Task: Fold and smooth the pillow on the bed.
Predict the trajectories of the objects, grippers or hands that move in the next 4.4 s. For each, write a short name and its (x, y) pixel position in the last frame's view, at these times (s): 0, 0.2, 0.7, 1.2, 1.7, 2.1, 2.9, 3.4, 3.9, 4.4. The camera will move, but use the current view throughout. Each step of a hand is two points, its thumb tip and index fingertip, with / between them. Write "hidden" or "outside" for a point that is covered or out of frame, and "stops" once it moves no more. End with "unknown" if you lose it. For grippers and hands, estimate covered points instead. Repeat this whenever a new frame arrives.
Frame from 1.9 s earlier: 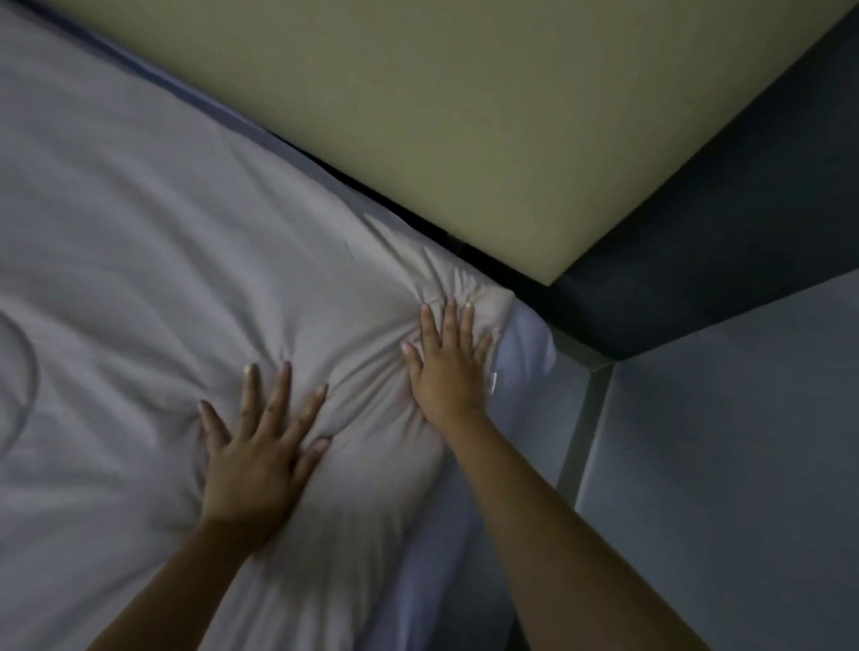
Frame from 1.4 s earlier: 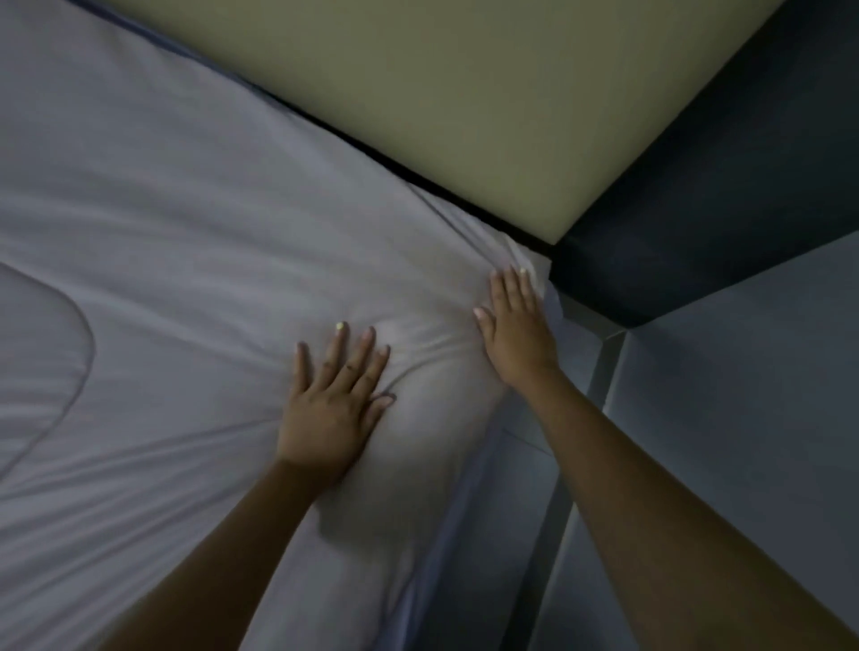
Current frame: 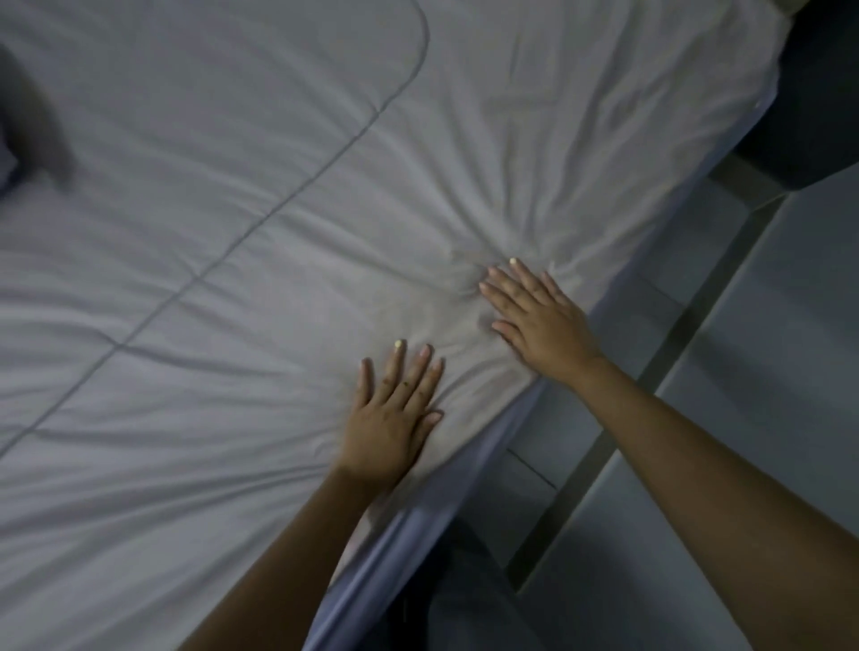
left hand: (437, 403)/(433, 362) (369, 455)/(349, 397) outside/(160, 619) outside outside outside outside outside outside outside
right hand: (493, 317)/(487, 281) (436, 366)/(442, 309) (264, 559)/(275, 495) (167, 607)/(194, 536) outside outside outside outside outside outside

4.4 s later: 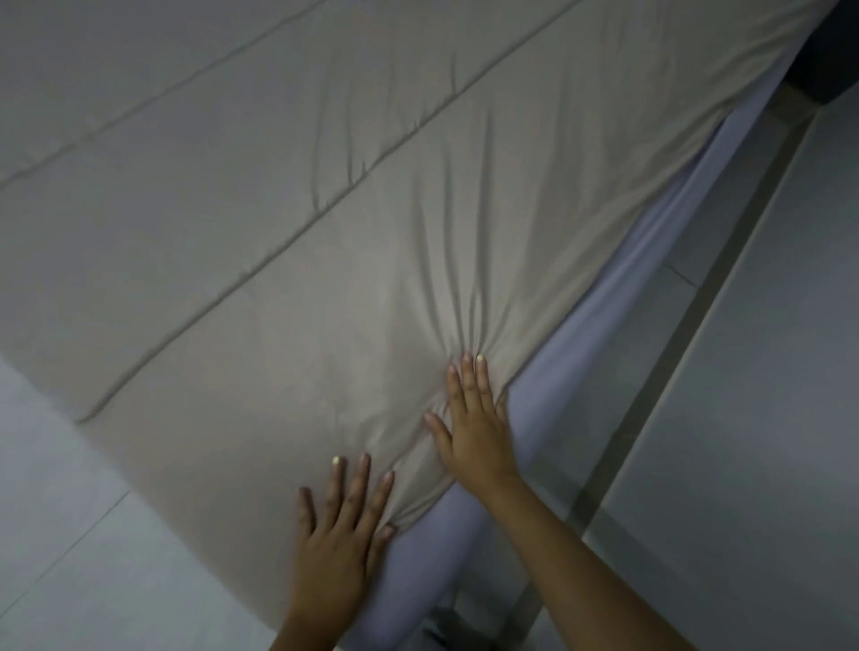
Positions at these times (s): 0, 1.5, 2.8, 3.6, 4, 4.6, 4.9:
left hand: (388, 515)/(384, 462) (161, 311)/(191, 284) outside outside outside outside outside
right hand: (428, 410)/(454, 372) (277, 344)/(340, 353) outside/(19, 149) outside outside outside outside

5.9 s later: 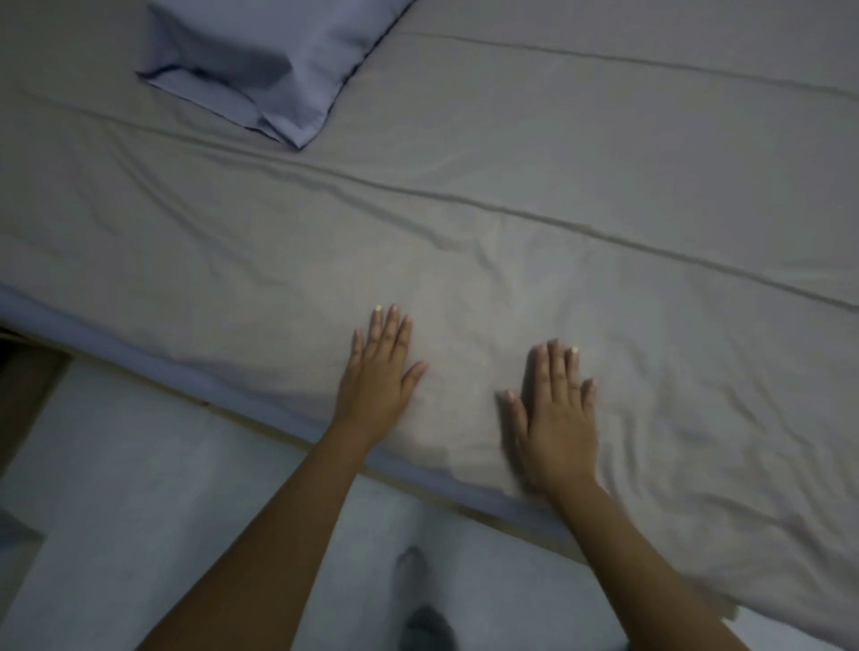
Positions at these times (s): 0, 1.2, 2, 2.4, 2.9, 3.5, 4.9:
left hand: (420, 363)/(402, 324) (215, 307)/(221, 270) (30, 235)/(42, 209) (9, 238)/(29, 216) outside outside outside
right hand: (509, 390)/(541, 352) (286, 320)/(334, 299) (99, 241)/(154, 226) (40, 248)/(100, 245) outside outside outside/(39, 206)

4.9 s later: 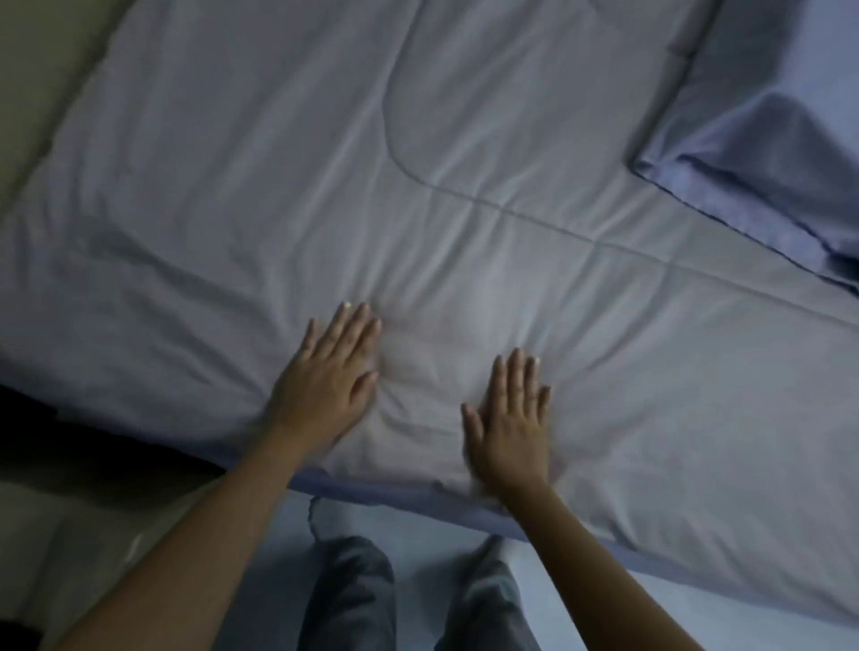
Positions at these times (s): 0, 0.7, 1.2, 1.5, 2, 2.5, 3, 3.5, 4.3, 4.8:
lavender pillow: (778, 121) (778, 121) (778, 121) (778, 121) (778, 121) outside outside outside outside outside
left hand: (370, 373)/(369, 324) (617, 439)/(610, 391) (614, 441)/(603, 403) (630, 458)/(611, 392) (672, 389)/(628, 334) (826, 53)/(781, 71) outside/(789, 81) outside/(717, 249) (832, 369)/(815, 316) outside
right hand: (468, 404)/(503, 360) (719, 469)/(707, 437) (732, 471)/(707, 446) (724, 491)/(763, 450) (760, 424)/(775, 389) outside outside outside outside outside

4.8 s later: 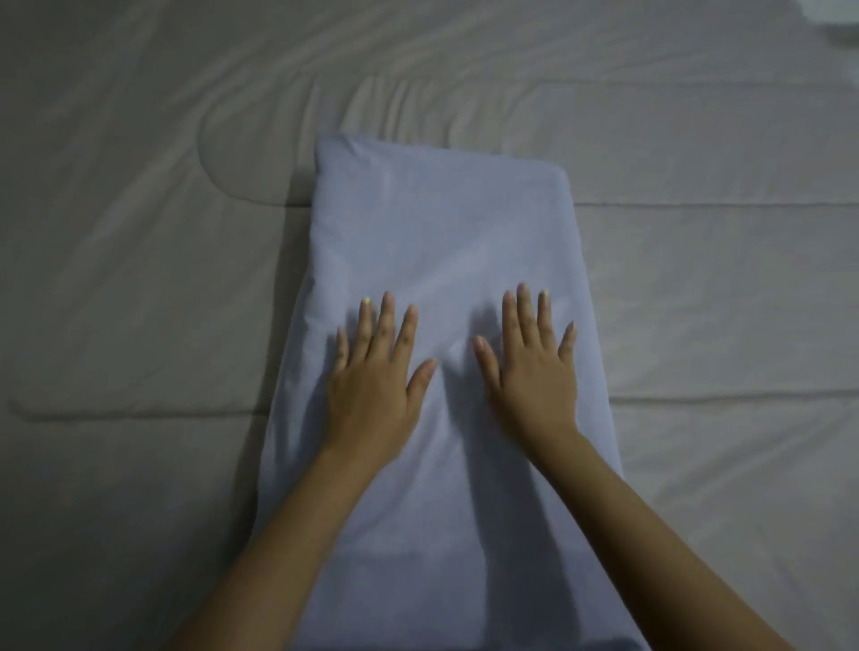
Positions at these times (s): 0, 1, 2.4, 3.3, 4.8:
left hand: (428, 360)/(407, 315) (409, 198)/(401, 167) (421, 350)/(406, 299) (426, 284)/(413, 233) (363, 325)/(368, 336)
right hand: (479, 339)/(513, 288) (461, 205)/(487, 175) (496, 323)/(534, 279) (479, 294)/(508, 251) (532, 357)/(538, 353)

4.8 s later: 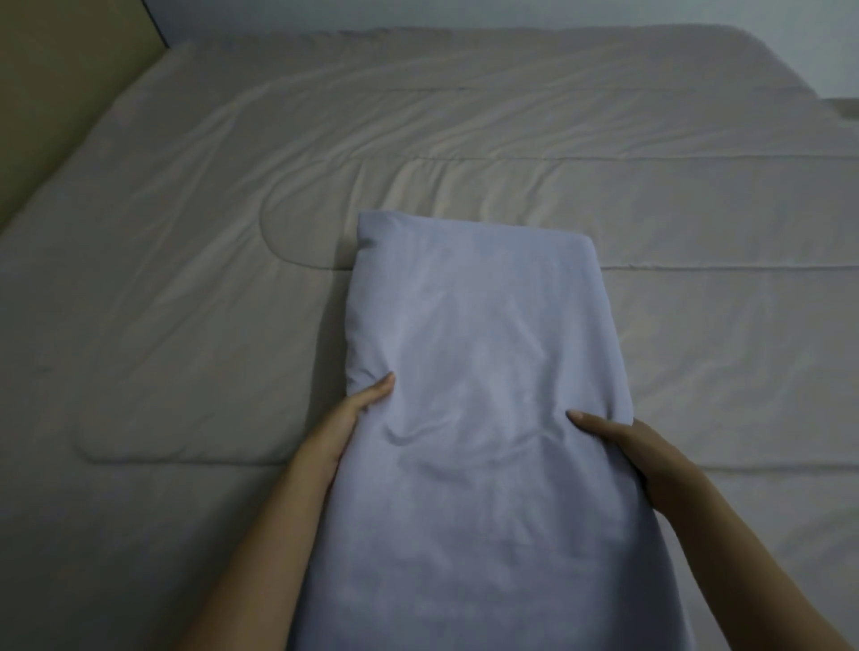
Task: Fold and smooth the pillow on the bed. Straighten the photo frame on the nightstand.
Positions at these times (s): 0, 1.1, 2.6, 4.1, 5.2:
lavender pillow: (486, 430) outside outside outside outside
left hand: (401, 383)/(404, 393) outside outside outside outside
right hand: (567, 419)/(572, 414) outside/(43, 423) outside outside outside

